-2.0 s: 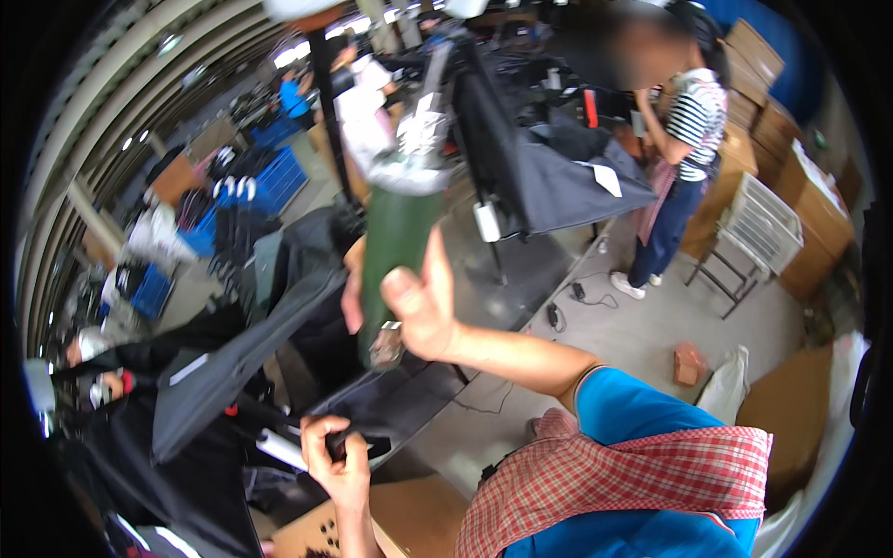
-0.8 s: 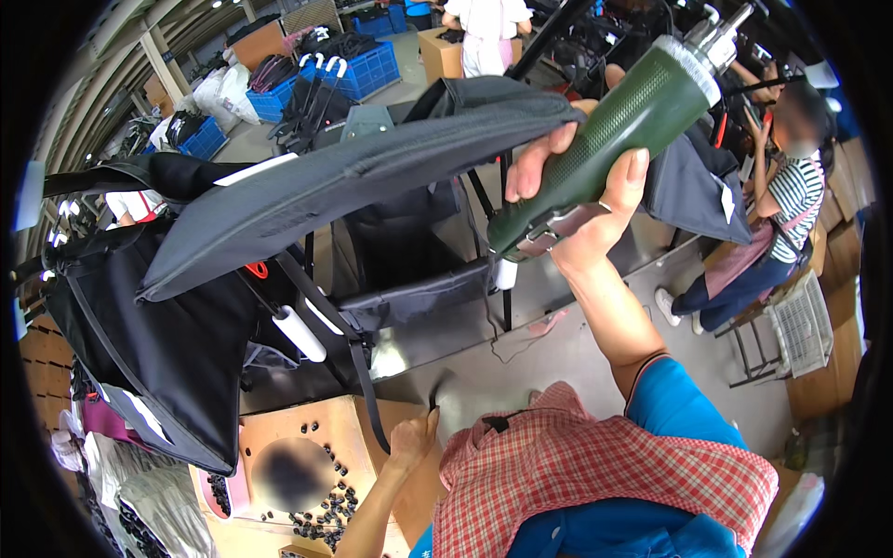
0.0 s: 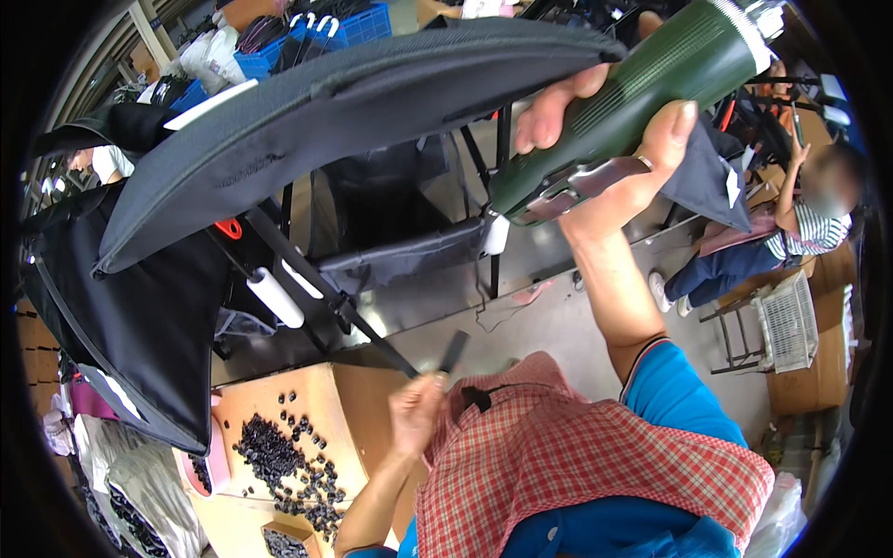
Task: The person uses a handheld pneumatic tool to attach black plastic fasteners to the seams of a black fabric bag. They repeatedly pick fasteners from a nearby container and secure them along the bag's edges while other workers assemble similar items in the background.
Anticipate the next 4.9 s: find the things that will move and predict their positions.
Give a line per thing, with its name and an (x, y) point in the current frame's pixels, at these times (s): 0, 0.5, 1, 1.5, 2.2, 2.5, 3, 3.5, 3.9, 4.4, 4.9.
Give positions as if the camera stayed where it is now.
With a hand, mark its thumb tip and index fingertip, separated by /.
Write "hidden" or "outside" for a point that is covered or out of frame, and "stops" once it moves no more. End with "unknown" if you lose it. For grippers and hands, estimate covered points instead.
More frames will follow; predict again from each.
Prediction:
green electric screwdriver: (645, 100) (641, 56) (639, 50) (653, 63) (531, 208) (523, 198) (639, 230) (696, 189) (644, 181) (663, 153) (671, 31)
black fabric stroller: (363, 174) (357, 143) (368, 132) (370, 141) (293, 214) (287, 219) (301, 243) (343, 216) (294, 267) (316, 207) (350, 192)
small black plastic fastener: hidden hidden hidden hidden (580, 125) (560, 112) (692, 156) (735, 81) (659, 64) (682, 50) outside
left hand: (442, 380)/(446, 363) (394, 163)/(389, 155) (422, 134)/(411, 128) (470, 140)/(477, 134) (418, 226)/(441, 225) (392, 254)/(408, 243) (317, 331)/(297, 304) (622, 255)/(626, 237) (322, 228)/(303, 227) outside outside
right hand: (711, 127)/(633, 42) (676, 63)/(598, 33) (683, 59)/outside (679, 89)/(624, 0) (532, 220)/(523, 193) (514, 219)/(517, 186) (643, 244)/(623, 202) (722, 226)/(652, 152) (669, 205)/(605, 145) (676, 179)/(638, 126) (687, 33)/(644, 9)

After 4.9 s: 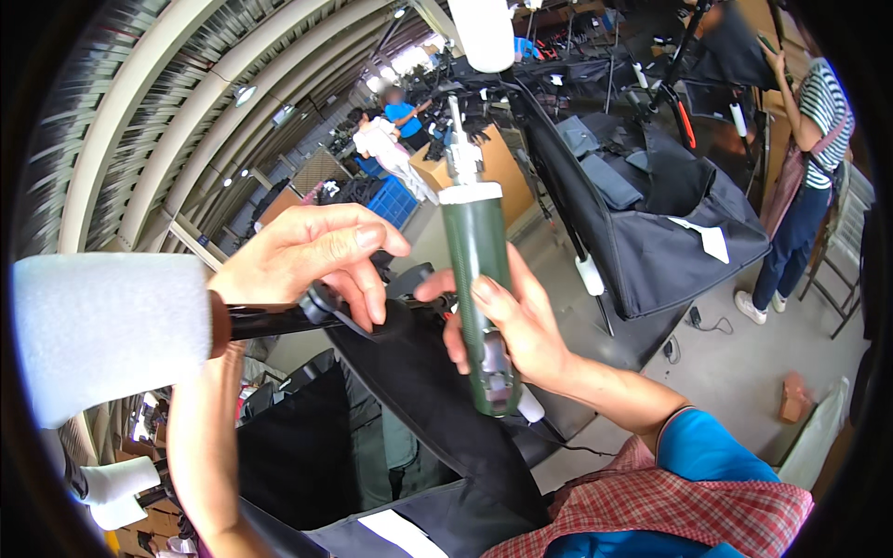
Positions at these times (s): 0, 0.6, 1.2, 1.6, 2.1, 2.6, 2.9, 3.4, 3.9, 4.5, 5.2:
green electric screwdriver: (479, 265) (440, 299) (508, 382) (491, 392) (473, 445) (471, 432) (467, 462) (438, 449) (477, 512) (589, 486) (578, 404)
black fabric stroller: (384, 439) (399, 444) (394, 438) (398, 428) (372, 418) (389, 428) (408, 418) stops
small black plastic fastener: (452, 95) (369, 145) (373, 324) (369, 319) (360, 319) hidden hidden hidden hidden hidden hidden
small black plastic fastener: hidden hidden hidden hidden hidden hidden hidden hidden hidden (438, 467) (493, 303)
left hand: (377, 224)/(400, 253) (371, 310)/(353, 284) (354, 322)/(351, 284) (349, 320)/(351, 284) (342, 325)/(356, 293) (347, 324)/(353, 290) (315, 434)/(274, 380) outside outside (411, 460)/(430, 461) (458, 421)/(453, 349)
right hand: (475, 278)/(458, 246) (450, 335)/(421, 292) (519, 462)/(494, 331) (501, 471)/(485, 341) (492, 504)/(453, 436) (473, 488)/(454, 430) (544, 484)/(423, 438) (473, 478)/(412, 425) (526, 551)/(454, 494) (647, 524)/(548, 470) (587, 450)/(557, 363)

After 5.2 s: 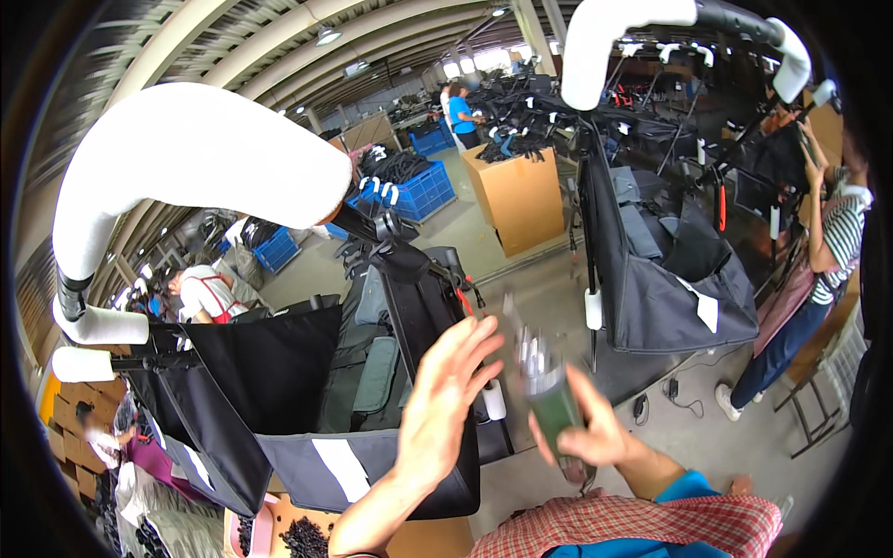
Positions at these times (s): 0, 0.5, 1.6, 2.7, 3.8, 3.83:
green electric screwdriver: (554, 407) (436, 261) (430, 240) (423, 237) (531, 366) (530, 367)
black fabric stroller: (363, 384) (363, 393) (376, 375) (362, 369) (392, 382) (393, 381)
small black plastic fastener: (508, 300) (415, 158) (395, 130) (381, 133) (455, 259) (455, 260)
left hand: (465, 379)/(471, 323) (418, 305)/(401, 257) (411, 289)/(390, 257) (374, 284)/(336, 244) (443, 262)/(450, 239) (443, 262)/(450, 239)
right hand: (551, 449)/(544, 368) (416, 295)/(426, 245) (424, 264)/(424, 210) (400, 277)/(407, 224) (526, 426)/(519, 320) (525, 422)/(519, 320)

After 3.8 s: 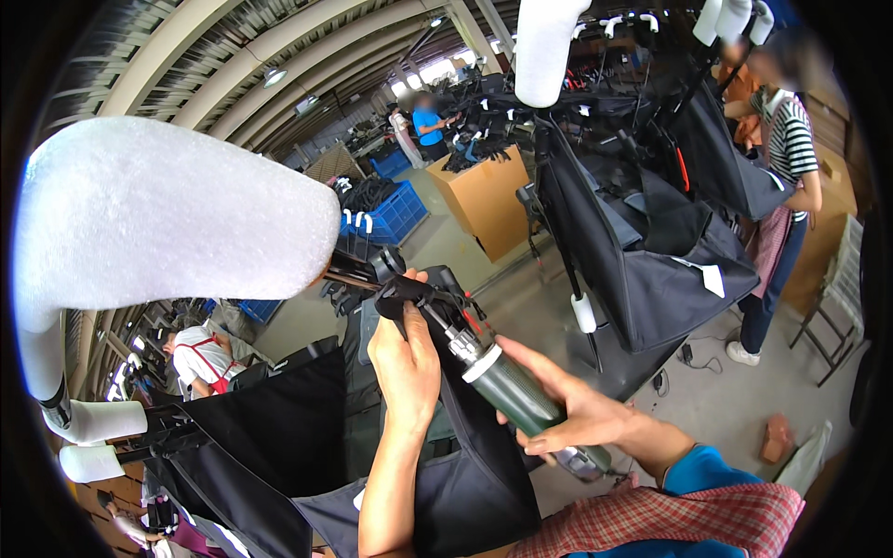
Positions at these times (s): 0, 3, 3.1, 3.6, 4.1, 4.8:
green electric screwdriver: (519, 395) (791, 225) (781, 246) (774, 285) (725, 357) (595, 555)
black fabric stroller: (384, 432) (325, 375) (276, 488) stops
black fabric stroller: (650, 247) (650, 247) (650, 247) (651, 248) (554, 343) (496, 413)
left hand: (409, 303)/(413, 277) (371, 395)/(345, 324) (497, 272)/(491, 263) (569, 254)/(566, 257) (449, 371)/(445, 360) outside
right hand: (523, 451)/(500, 346) (788, 225)/(786, 197) (776, 240)/(779, 228) (771, 282)/(773, 271) (721, 357)/(721, 335) outside/(584, 549)

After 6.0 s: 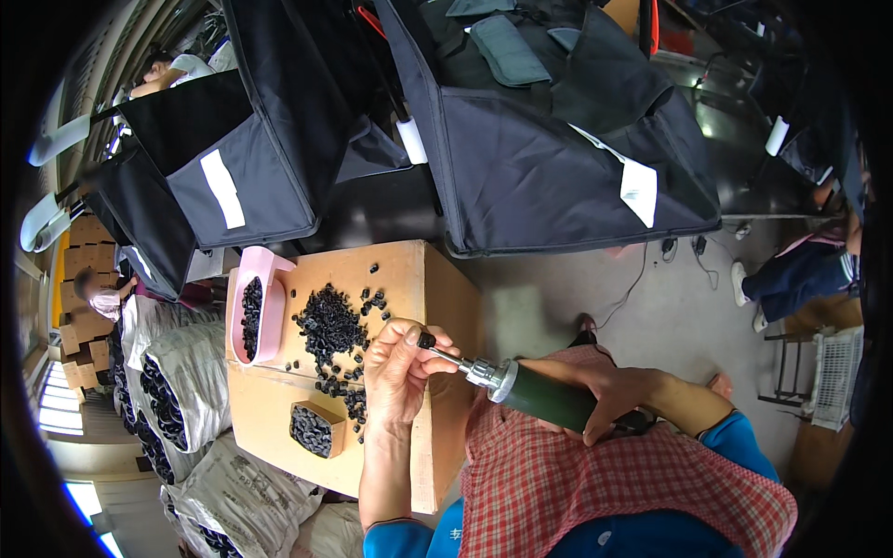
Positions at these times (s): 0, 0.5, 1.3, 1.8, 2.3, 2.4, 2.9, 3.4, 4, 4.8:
green electric screwdriver: (547, 398) (574, 392) (764, 180) hidden (775, 17) (773, 20) (782, 60) (802, 194) (807, 187) (697, 180)
black fabric stroller: (544, 119) (544, 119) (566, 65) (508, 6) (507, 27) (495, 20) (532, 24) (502, 82) (633, 61) (474, 103)
small black plastic fastener: (426, 340) (458, 334) (819, 128) hidden hidden hidden hidden (792, 117) (815, 128) (671, 90)
left hand: (406, 332)/(420, 337) (446, 320)/(449, 326) (589, 168)/(587, 170) (528, 146)/(524, 146) (509, 136)/(507, 117) (505, 129)/(506, 116) (674, 140)/(684, 128) (717, 185)/(719, 175) (777, 144)/(768, 122) (545, 61)/(549, 85)
right hand: (576, 449)/(512, 369) (583, 467)/(552, 351) (756, 187)/(761, 151) unknown

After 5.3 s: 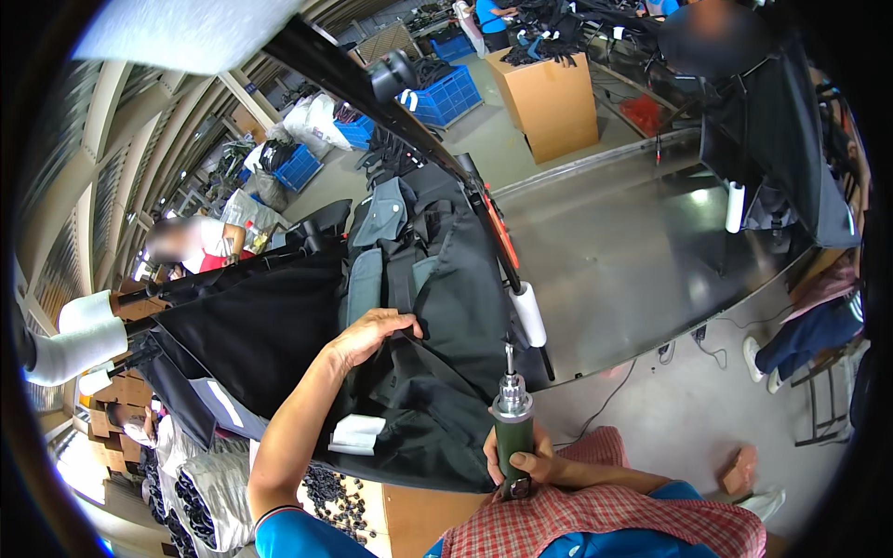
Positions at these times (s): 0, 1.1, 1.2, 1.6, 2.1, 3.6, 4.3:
green electric screwdriver: (513, 435) (589, 336) (584, 343) (596, 258) (513, 113) (534, 216) (536, 309)
black fabric stroller: (377, 328) (377, 325) (369, 345) (371, 336) (354, 335) (353, 333) (360, 329)
small black plastic fastener: (509, 342) (629, 199) (624, 191) (621, 82) outside (461, 30) (389, 171)
left hand: (413, 319)/(418, 332) (373, 177)/(375, 150) (369, 140)/(362, 109) (438, 132)/(421, 127) (468, 40)/(463, 82) (395, 149)/(370, 111) (369, 152)/(386, 119)
right hand: (511, 461)/(495, 420) (576, 365)/(576, 298) (571, 370)/(570, 300) (585, 285)/(577, 221) (504, 132)/(479, 77) (523, 280)/(515, 158) (539, 425)/(513, 247)

